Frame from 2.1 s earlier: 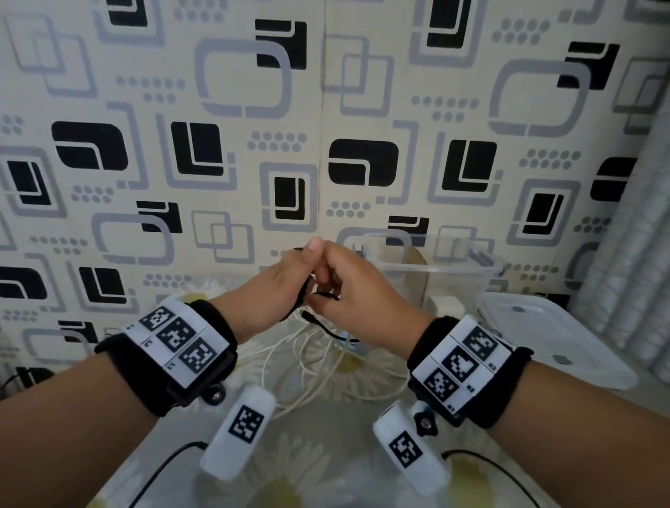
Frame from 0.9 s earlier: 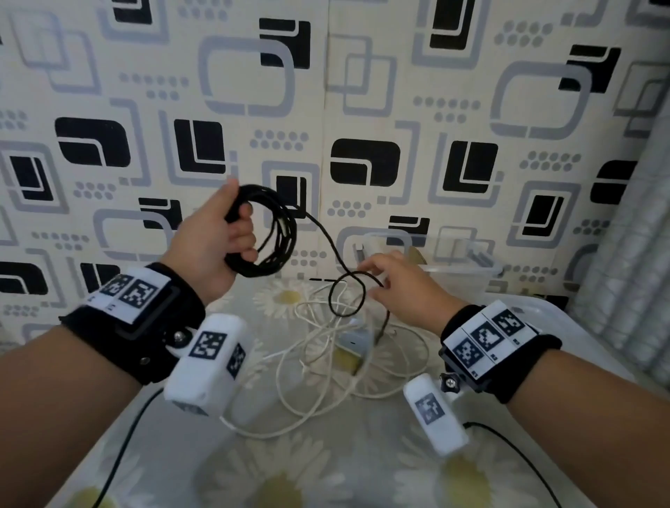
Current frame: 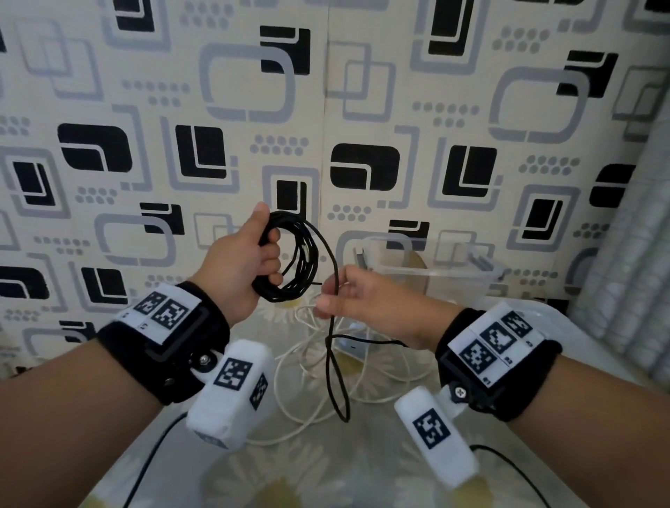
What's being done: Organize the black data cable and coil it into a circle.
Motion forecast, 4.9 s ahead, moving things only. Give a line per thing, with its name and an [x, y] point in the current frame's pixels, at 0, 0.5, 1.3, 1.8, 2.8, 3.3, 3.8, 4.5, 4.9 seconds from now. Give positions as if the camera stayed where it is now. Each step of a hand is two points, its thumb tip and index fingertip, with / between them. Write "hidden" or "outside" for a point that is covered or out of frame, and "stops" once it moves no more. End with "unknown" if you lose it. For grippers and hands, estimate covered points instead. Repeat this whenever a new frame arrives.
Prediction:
black data cable: [288, 258] [291, 253] [297, 255] [312, 265] [293, 276] [290, 285] [287, 273] [301, 285] [304, 281]
left hand: [267, 201]/[274, 238] [259, 199]/[271, 233] [291, 222]/[296, 235] [318, 237]/[317, 245] [312, 280]/[288, 277] [288, 241]/[288, 274] [275, 221]/[279, 255] [288, 239]/[296, 271] [288, 232]/[296, 263]
right hand: [320, 295]/[322, 294] [340, 282]/[337, 311] [324, 323]/[311, 319] [337, 327]/[292, 296] [371, 220]/[363, 226] [368, 251]/[374, 260] [367, 251]/[379, 266] [329, 271]/[344, 278] [329, 264]/[344, 271]

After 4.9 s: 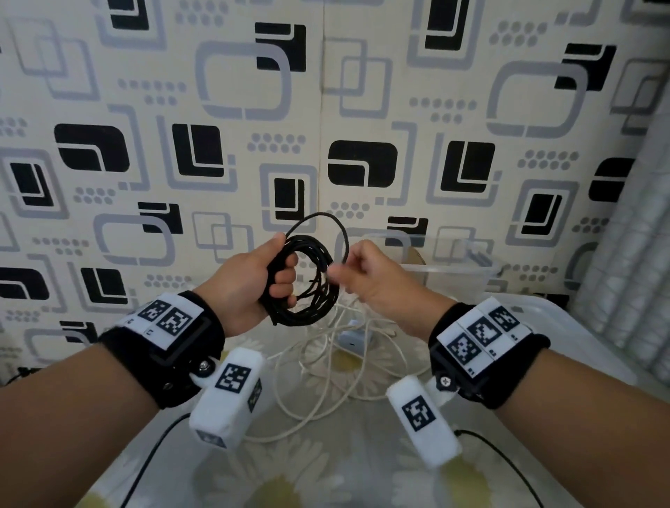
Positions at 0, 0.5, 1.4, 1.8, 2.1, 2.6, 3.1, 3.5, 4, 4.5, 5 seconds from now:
black data cable: [301, 279] [316, 274] [316, 276] [297, 272] [288, 260] [297, 250] [307, 252] [307, 255] [291, 245] [288, 261] [289, 272]
left hand: [285, 230]/[294, 260] [295, 223]/[300, 254] [295, 230]/[302, 258] [276, 220]/[281, 252] [266, 205]/[271, 238] [267, 194]/[278, 229] [276, 216]/[292, 246] [277, 218]/[291, 243] [249, 205]/[270, 233] [253, 210]/[267, 247] [255, 220]/[271, 257]
right hand: [326, 261]/[342, 268] [317, 307]/[308, 294] [325, 314]/[313, 303] [385, 301]/[378, 302] [404, 294]/[393, 298] [332, 286]/[327, 281] [343, 256]/[338, 259] [339, 247]/[339, 252] [332, 282]/[311, 268] [317, 293]/[320, 292] [330, 304]/[356, 311]

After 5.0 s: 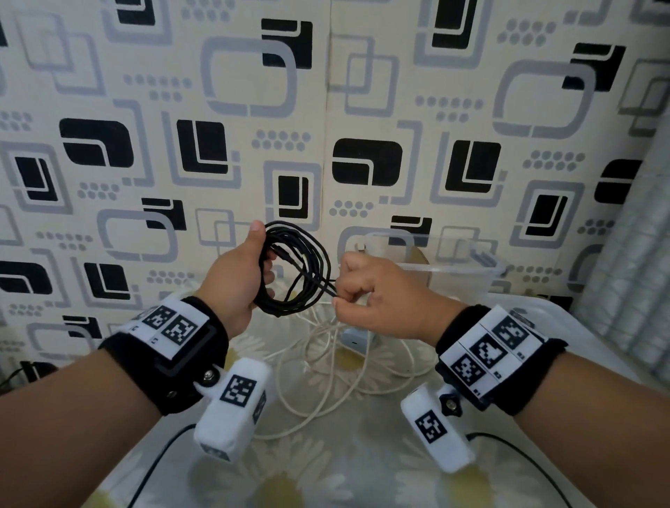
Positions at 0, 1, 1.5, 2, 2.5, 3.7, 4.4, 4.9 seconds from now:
black data cable: [293, 269] [317, 272] [305, 293] [315, 292] [322, 288] [325, 304] [362, 296] [420, 211]
left hand: [259, 217]/[275, 254] [295, 228]/[299, 252] [299, 234]/[301, 256] [294, 247]/[297, 250] [310, 293]/[301, 243] [308, 292]/[318, 266] [354, 267]/[353, 257] [397, 168]/[389, 176]
right hand: [333, 302]/[360, 309] [290, 318]/[300, 315] [320, 276]/[333, 250] [330, 272]/[328, 288] [341, 266]/[335, 281] [348, 275]/[337, 297] [355, 271]/[362, 257] [421, 198]/[434, 193]

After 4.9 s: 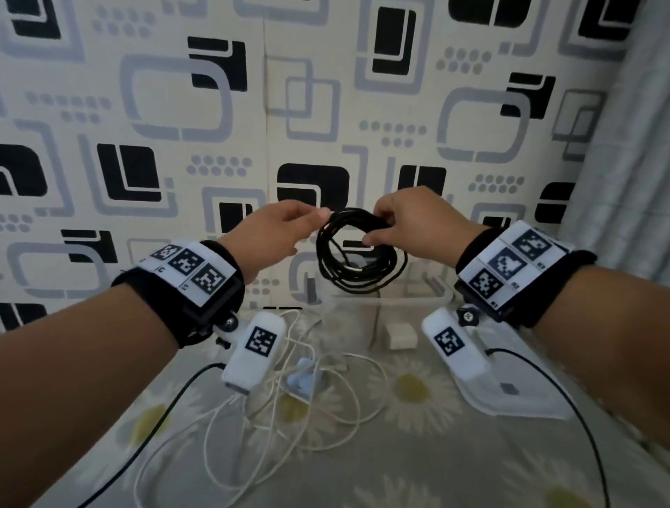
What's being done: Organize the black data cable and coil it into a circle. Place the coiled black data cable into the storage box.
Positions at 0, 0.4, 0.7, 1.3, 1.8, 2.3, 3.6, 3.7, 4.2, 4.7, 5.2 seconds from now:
black data cable: [359, 251] [397, 242] [374, 251] [344, 286] [342, 302] [344, 311] [350, 322] stops
left hand: [331, 210]/[326, 214] [335, 247]/[331, 245] [326, 273]/[327, 258] [325, 278]/[325, 262] [325, 279]/[324, 263] [325, 279]/[323, 264] [325, 279]/[324, 265] [325, 278]/[324, 264] [325, 278]/[324, 264] [325, 279]/[324, 264] [312, 262]/[311, 254]
right hand: [360, 237]/[374, 230] [401, 232]/[417, 226] [380, 240]/[398, 237] [348, 276]/[356, 265] [350, 284]/[355, 280] [350, 291]/[355, 290] [361, 281]/[366, 286] [362, 286]/[366, 287] [372, 293]/[379, 295] [370, 292]/[377, 292] [366, 290]/[377, 295]

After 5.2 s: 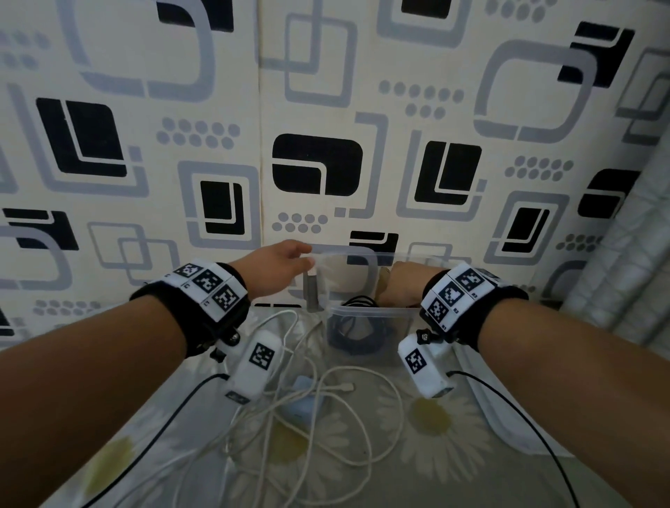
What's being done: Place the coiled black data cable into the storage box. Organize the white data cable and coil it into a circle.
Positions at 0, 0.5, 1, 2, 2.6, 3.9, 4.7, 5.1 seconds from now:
white data cable: [304, 417] [304, 417] [304, 417] [267, 455] [266, 474] [329, 477] stops
light blue charger plug: [303, 400] [303, 400] [303, 400] [303, 399] [335, 367] [419, 291] [408, 310] [411, 315]
left hand: [315, 259]/[313, 247] [302, 281]/[286, 278] [320, 357]/[298, 363] [253, 374]/[247, 373] [289, 321]/[262, 340] [402, 301]/[409, 293] [414, 332]/[418, 324] [413, 331]/[415, 323]
right hand: [379, 295]/[390, 299] [387, 283]/[402, 275] [362, 307]/[375, 320] [304, 429]/[323, 380] [331, 387]/[344, 353] [431, 305]/[434, 284] [416, 323]/[415, 297] [425, 322]/[419, 292]

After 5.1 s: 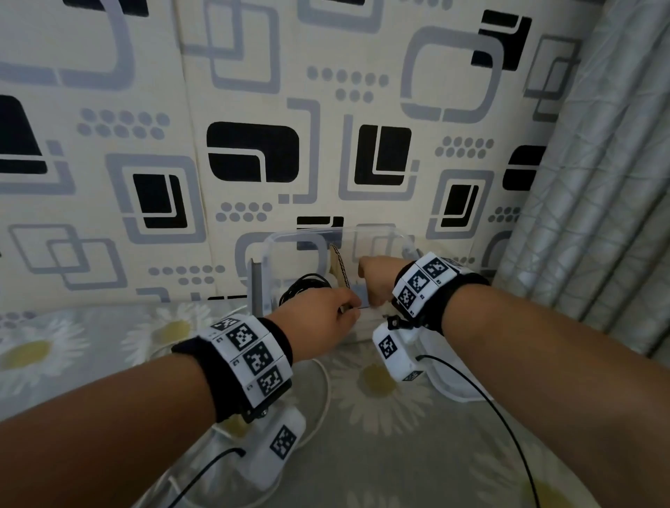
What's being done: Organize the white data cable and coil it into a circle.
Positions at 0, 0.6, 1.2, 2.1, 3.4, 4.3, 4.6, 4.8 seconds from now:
white data cable: [267, 424] [267, 424] [267, 424] outside outside outside outside outside
left hand: [355, 304]/[359, 298] [346, 270]/[344, 285] [329, 259]/[328, 269] [182, 385]/[174, 393] [148, 360]/[173, 351] [97, 390]/[132, 397] [86, 353]/[90, 349] [73, 326]/[61, 319]
right hand: [373, 297]/[367, 270] [369, 273]/[355, 277] [348, 265]/[333, 262] [220, 392]/[213, 368] [180, 340]/[186, 343] [230, 374]/[211, 366] [221, 378]/[225, 372] [217, 379]/[223, 375]

